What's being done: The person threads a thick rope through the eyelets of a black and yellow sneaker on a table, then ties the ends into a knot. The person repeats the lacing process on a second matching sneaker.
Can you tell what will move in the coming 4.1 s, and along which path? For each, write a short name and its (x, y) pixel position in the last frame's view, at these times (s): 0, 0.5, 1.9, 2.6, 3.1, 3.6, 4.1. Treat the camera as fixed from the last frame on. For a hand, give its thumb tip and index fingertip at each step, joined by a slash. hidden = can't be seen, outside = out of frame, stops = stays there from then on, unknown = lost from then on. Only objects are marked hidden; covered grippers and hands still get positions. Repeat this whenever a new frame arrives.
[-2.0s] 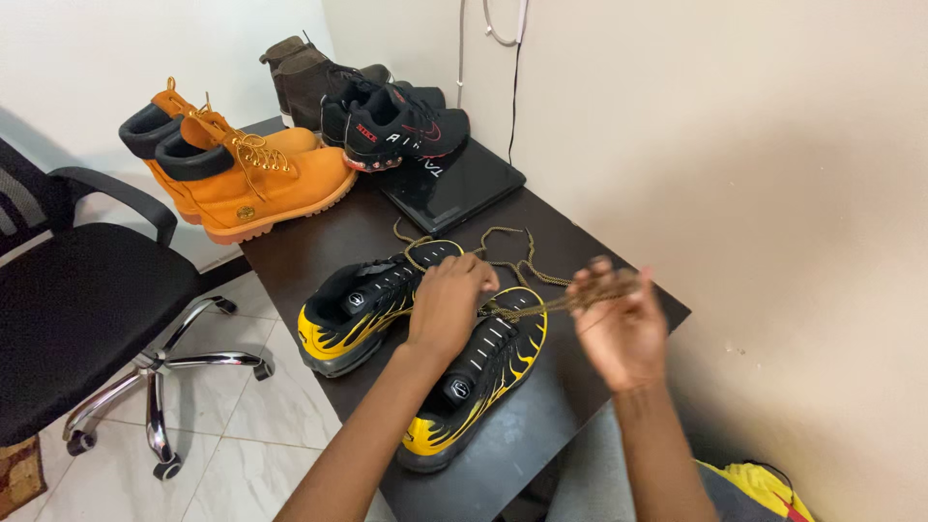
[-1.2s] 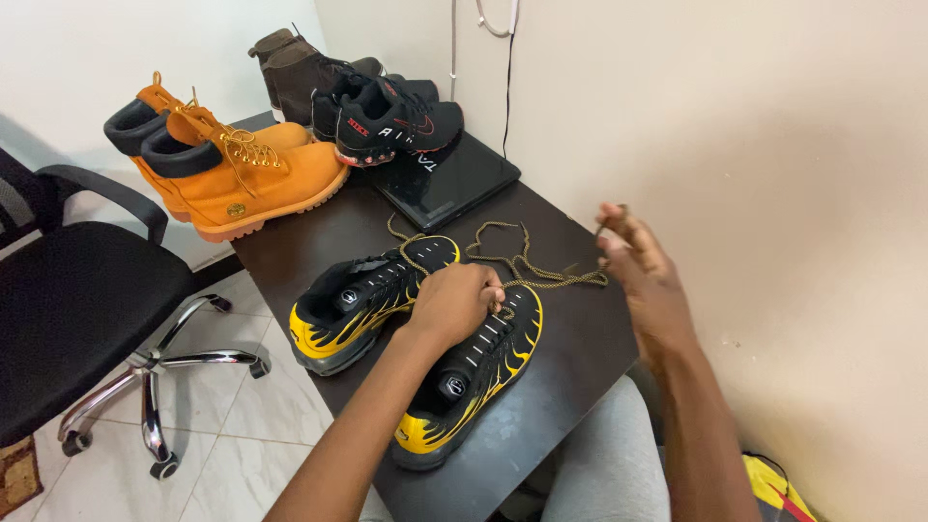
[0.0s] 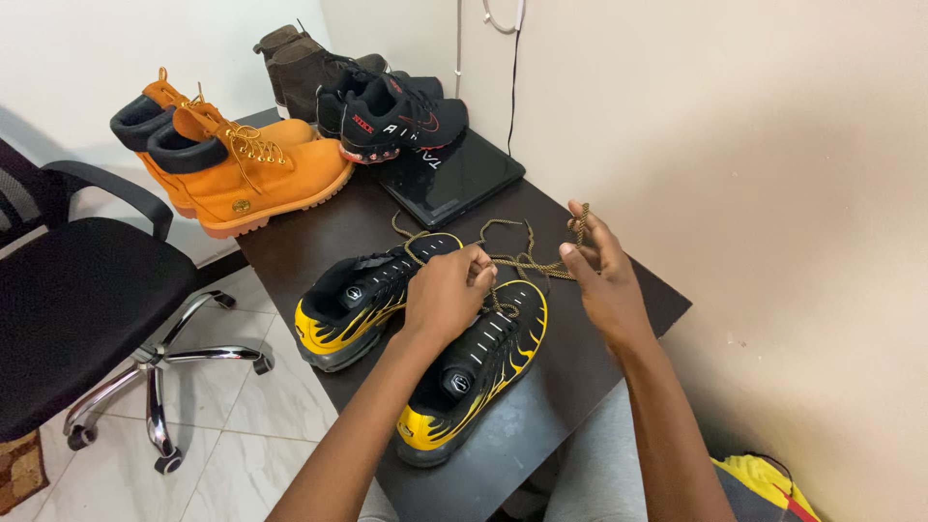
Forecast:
brown rope shoelace: (525, 268) (507, 298) (511, 300) (502, 307) (516, 298) (498, 306) (524, 296)
left hand: (492, 272)/(487, 275) (495, 270)/(489, 276) (490, 286)/(486, 287) (479, 290)/(480, 288) stops
right hand: (562, 249)/(577, 207) (529, 306)/(504, 289) (543, 289)/(533, 285) (513, 302)/(512, 293) (571, 287)/(558, 277) (503, 308)/(505, 296) (577, 274)/(585, 273)

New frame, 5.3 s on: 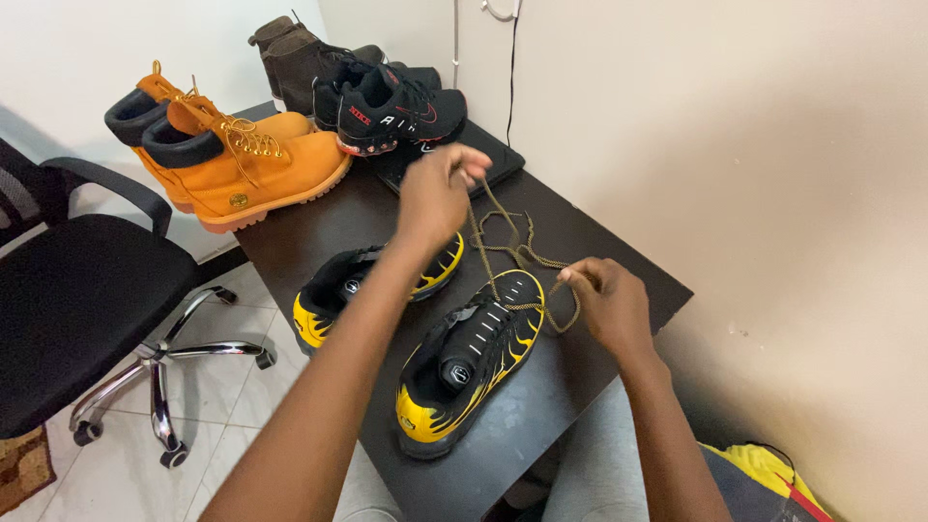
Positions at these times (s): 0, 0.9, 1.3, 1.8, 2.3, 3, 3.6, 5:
brown rope shoelace: (515, 302) (525, 303) (529, 305) (520, 304) (517, 305) (525, 301) (515, 275) (548, 238)
left hand: (461, 178)/(479, 168) (505, 303)/(497, 301) (517, 327)/(504, 320) (519, 327)/(507, 318) (519, 326)/(505, 315) (501, 310)/(503, 303) (516, 292)/(495, 274) (568, 196)/(562, 209)
right hand: (565, 271)/(569, 272) (533, 301)/(535, 299) (528, 306)/(525, 301) (524, 305)/(525, 301) (524, 304)/(520, 300) (520, 316)/(522, 292) (518, 286)/(520, 287) (497, 310)/(518, 293)

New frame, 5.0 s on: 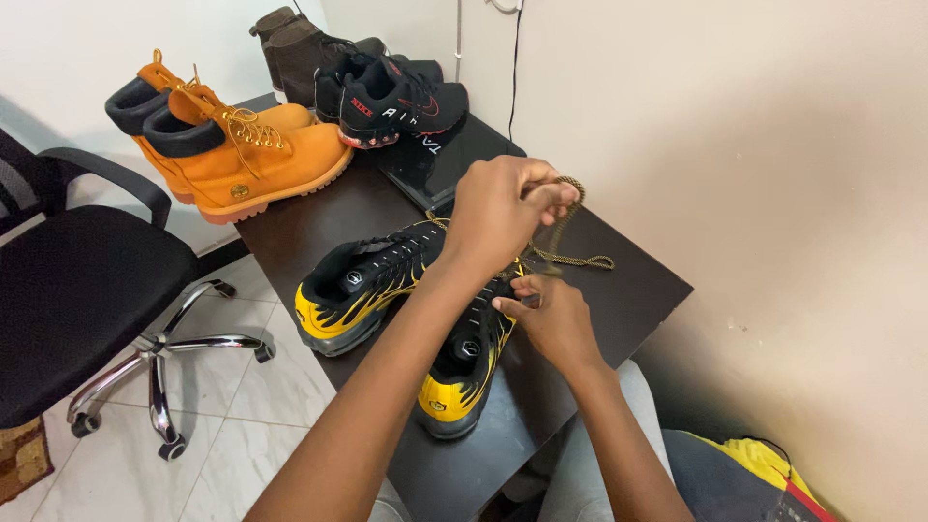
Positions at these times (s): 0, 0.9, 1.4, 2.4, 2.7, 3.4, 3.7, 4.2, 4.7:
black and yellow sneaker: (473, 345) (473, 337) (485, 339) (489, 341) (489, 341) (489, 341) (489, 341) (495, 342) (538, 258)
brown rope shoelace: (548, 232) (533, 276) (523, 278) (545, 291) (567, 305) (560, 304) (563, 311) (574, 301) (590, 233)
left hand: (568, 189)/(562, 202) (480, 272)/(464, 264) (507, 290)/(504, 292) (511, 203)/(528, 212) (537, 285)/(542, 303) (536, 250)/(539, 264) (549, 288)/(552, 301) (488, 298)/(490, 288) (531, 222)/(532, 225)
right hand: (497, 305)/(518, 287) (550, 262)/(547, 311) (538, 246)/(536, 256) (543, 262)/(531, 280) (627, 201)/(602, 214) (562, 234)/(548, 263) (614, 215)/(595, 227) (644, 201)/(618, 212) (578, 239)/(562, 247)

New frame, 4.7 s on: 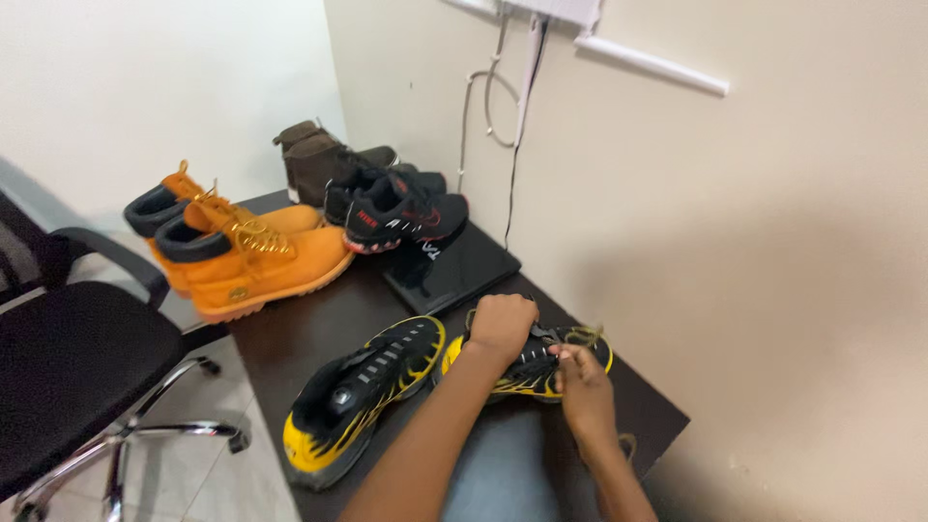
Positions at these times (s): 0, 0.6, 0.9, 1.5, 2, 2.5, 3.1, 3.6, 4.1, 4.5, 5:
black and yellow sneaker: (525, 362) (519, 339) stops
brown rope shoelace: (577, 342) (555, 351) (550, 353) stops
left hand: (521, 320)/(522, 322) (550, 325)/(554, 322) (555, 326)/(551, 322) (548, 331)/(556, 324) stops
right hand: (565, 348)/(549, 352) (572, 330)/(573, 328) (566, 328)/(571, 330) (569, 335)/(573, 337) stops

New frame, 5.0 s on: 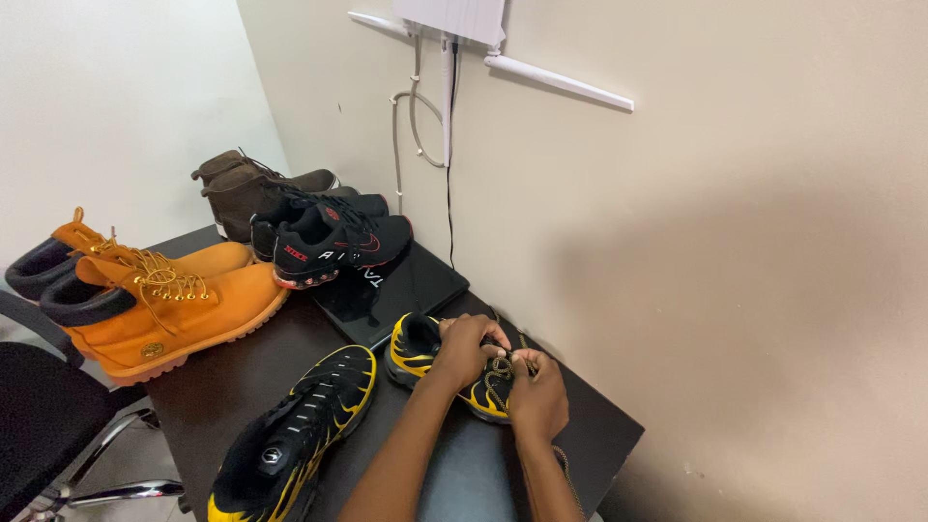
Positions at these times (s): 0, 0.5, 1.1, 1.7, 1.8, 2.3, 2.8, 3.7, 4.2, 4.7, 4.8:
black and yellow sneaker: (465, 370) (463, 365) (463, 368) (458, 360) (459, 360) (447, 372) (450, 413) (471, 432) (484, 451) (469, 438) (470, 440)
brown rope shoelace: (499, 373) (496, 371) (497, 369) (497, 355) (500, 354) (503, 386) (509, 441) (528, 471) (527, 440) (504, 414) (505, 417)
left hand: (504, 355)/(503, 348) (501, 347)/(499, 348) (494, 350)/(495, 343) (496, 337)/(497, 336) (496, 333)/(500, 333) (495, 355)/(499, 353) (490, 401)/(495, 400) (515, 431)/(523, 430) (479, 440)/(472, 421) (480, 434)/(465, 428) (489, 428)/(475, 432)
right hand: (518, 356)/(521, 356) (510, 356)/(516, 358) (514, 355)/(518, 355) (509, 346)/(515, 344) (512, 344)/(518, 342) (514, 375)/(516, 371) (528, 428)/(533, 430) (534, 463)/(538, 457) (546, 453)/(549, 450) (524, 428)/(525, 426) (531, 422)/(533, 420)

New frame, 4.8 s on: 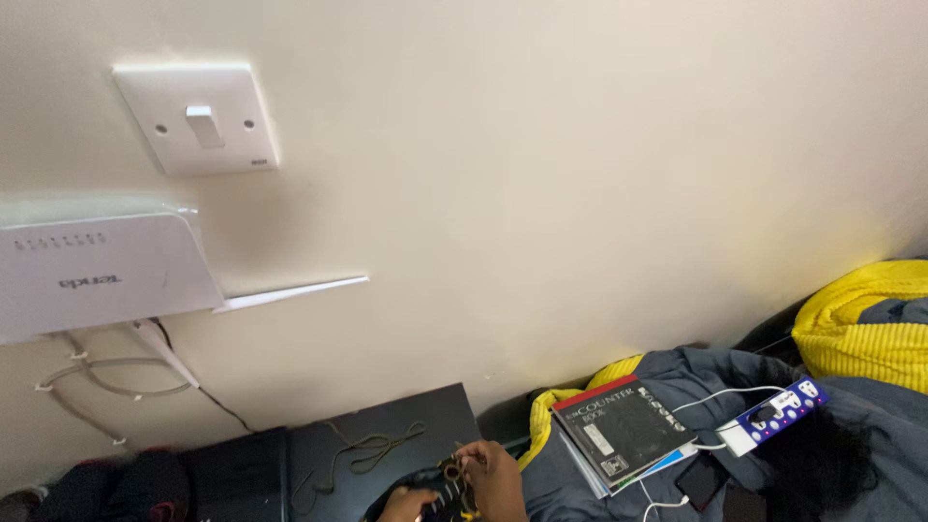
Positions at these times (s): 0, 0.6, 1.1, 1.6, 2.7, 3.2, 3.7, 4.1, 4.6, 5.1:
black and yellow sneaker: (432, 496) (438, 328) (399, 358) (382, 381) (368, 407) (387, 369) (391, 357) (411, 362) (387, 334) (388, 320)
brown rope shoelace: (454, 473) (530, 352) (504, 506) (478, 499) outside outside (410, 390) (420, 297) (396, 281) (421, 324)
left hand: (435, 476)/(425, 485) (391, 357)/(419, 318) (409, 377)/(414, 348) (390, 358)/(405, 344) (398, 370)/(391, 344) (428, 382)/(431, 370) (358, 335)/(415, 307) (395, 335)/(407, 294) (361, 321)/(372, 285) (408, 332)/(430, 314)
right hand: (466, 455)/(464, 451) (704, 255)/(687, 241) (492, 386)/(485, 358) (461, 383)/(459, 349) (458, 394)/(446, 368) (428, 424)/(414, 380) outside (371, 337)/(255, 369) (375, 329)/(301, 335) (346, 397)/(391, 381)

